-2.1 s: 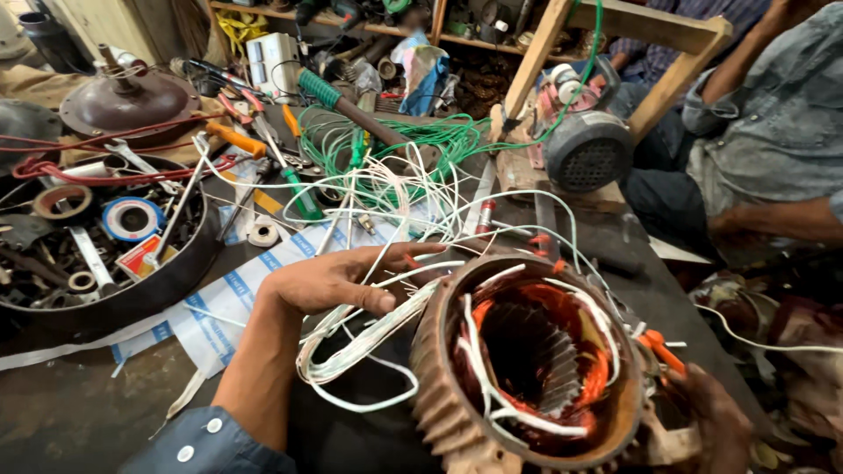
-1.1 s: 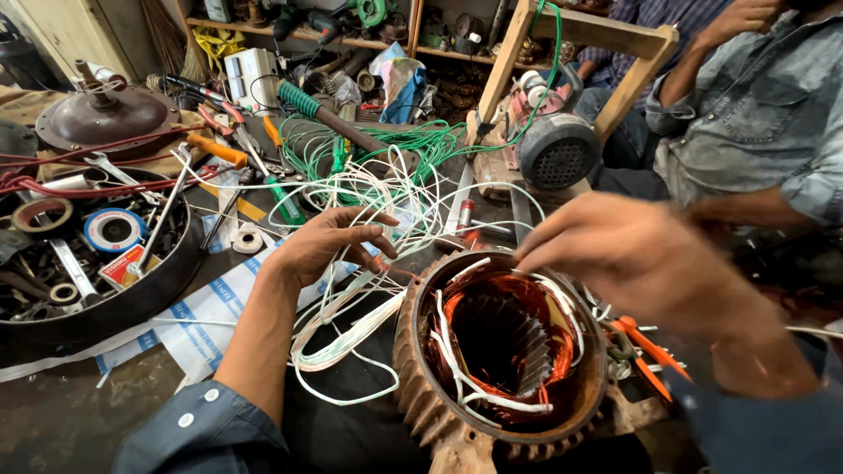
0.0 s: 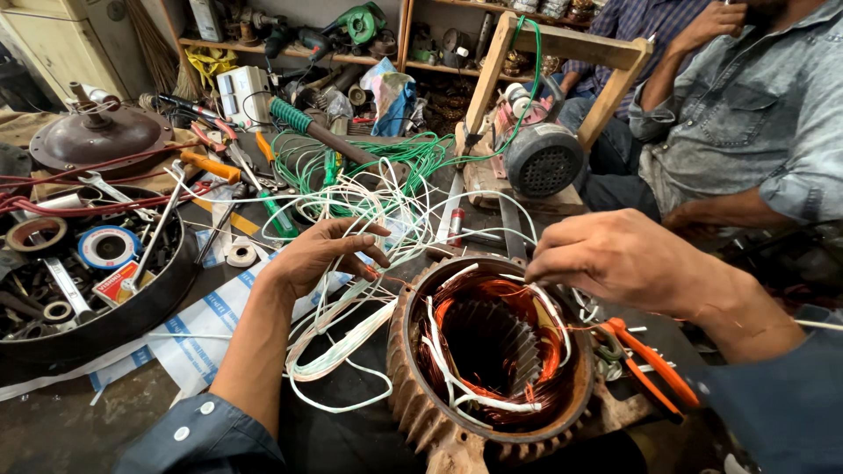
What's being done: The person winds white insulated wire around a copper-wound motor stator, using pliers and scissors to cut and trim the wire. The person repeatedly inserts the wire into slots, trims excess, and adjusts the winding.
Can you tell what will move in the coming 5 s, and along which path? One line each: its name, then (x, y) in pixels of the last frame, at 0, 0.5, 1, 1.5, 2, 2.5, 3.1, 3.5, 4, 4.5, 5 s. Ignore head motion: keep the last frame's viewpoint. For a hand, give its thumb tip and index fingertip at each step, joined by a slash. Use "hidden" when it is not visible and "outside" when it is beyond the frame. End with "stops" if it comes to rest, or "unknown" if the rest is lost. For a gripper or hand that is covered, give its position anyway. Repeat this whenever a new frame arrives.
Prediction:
bundle of white insulated wire: (345, 313) (345, 313) (345, 313) (345, 313) (345, 313) (345, 313) (345, 313) (345, 313) (345, 313) (345, 313) (372, 307)
left hand: (370, 238)/(385, 234) (368, 239)/(382, 235) (369, 239)/(383, 235) (371, 238)/(386, 234) (374, 239)/(387, 235) (377, 242)/(391, 238) (378, 242)/(392, 239) (380, 243)/(394, 240) (385, 248)/(399, 243) (388, 249)/(401, 246) (382, 286)/(435, 241)
right hand: (554, 283)/(529, 271) (562, 266)/(536, 273) (553, 277)/(533, 263) (543, 280)/(531, 265) (569, 247)/(559, 248) (641, 334)/(602, 315) (525, 361)/(512, 363) (585, 332)/(569, 303) (627, 371)/(571, 354) (577, 405)/(562, 387) (574, 407)/(564, 397)

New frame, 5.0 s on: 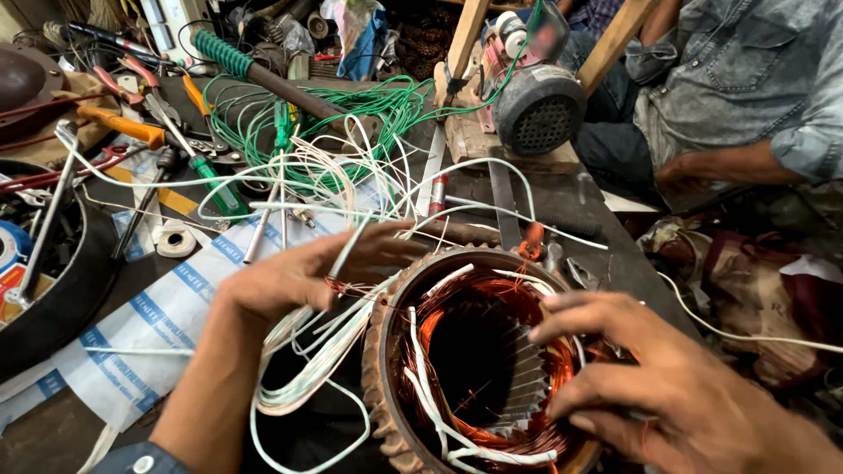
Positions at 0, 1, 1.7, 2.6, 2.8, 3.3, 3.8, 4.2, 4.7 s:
copper-wound motor stator: (485, 366) (529, 402) (526, 408) (502, 383) (505, 385) (487, 378) stops
bundle of white insulated wire: (329, 316) (381, 290) (371, 292) (348, 276) stops
left hand: (336, 299)/(408, 223) (403, 431)/(495, 266) (396, 439)/(481, 268) (372, 404)/(456, 259) (372, 401)/(457, 259) (358, 380)/(446, 259) stops
right hand: (578, 433)/(565, 420) outside/(637, 472) (640, 468)/(657, 452) (653, 435)/(625, 393) (640, 399)/(631, 379) (647, 410)/(627, 380) (640, 374)/(620, 396) outside/(699, 455) (637, 402)/(614, 363)

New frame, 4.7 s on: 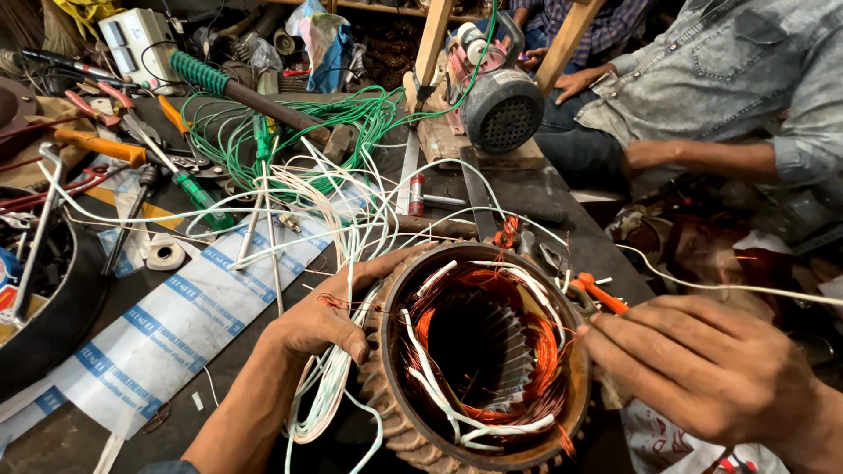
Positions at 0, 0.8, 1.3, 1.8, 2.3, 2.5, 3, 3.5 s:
copper-wound motor stator: (478, 355) (476, 355) (478, 354) (468, 337) (463, 349) (463, 357) stops
left hand: (359, 362)/(429, 253) (352, 358)/(427, 251) (350, 360)/(426, 252) (340, 339)/(423, 246) (337, 351)/(421, 248) (337, 362)/(421, 254) (347, 366)/(422, 260) (343, 371)/(420, 259)
right hand: (612, 361)/(590, 328) (641, 365)/(612, 334) (631, 340)/(609, 308) (518, 401)/(481, 396) (516, 395)/(482, 369) (528, 424)/(481, 415) (522, 380)/(507, 363) (590, 419)/(542, 396)

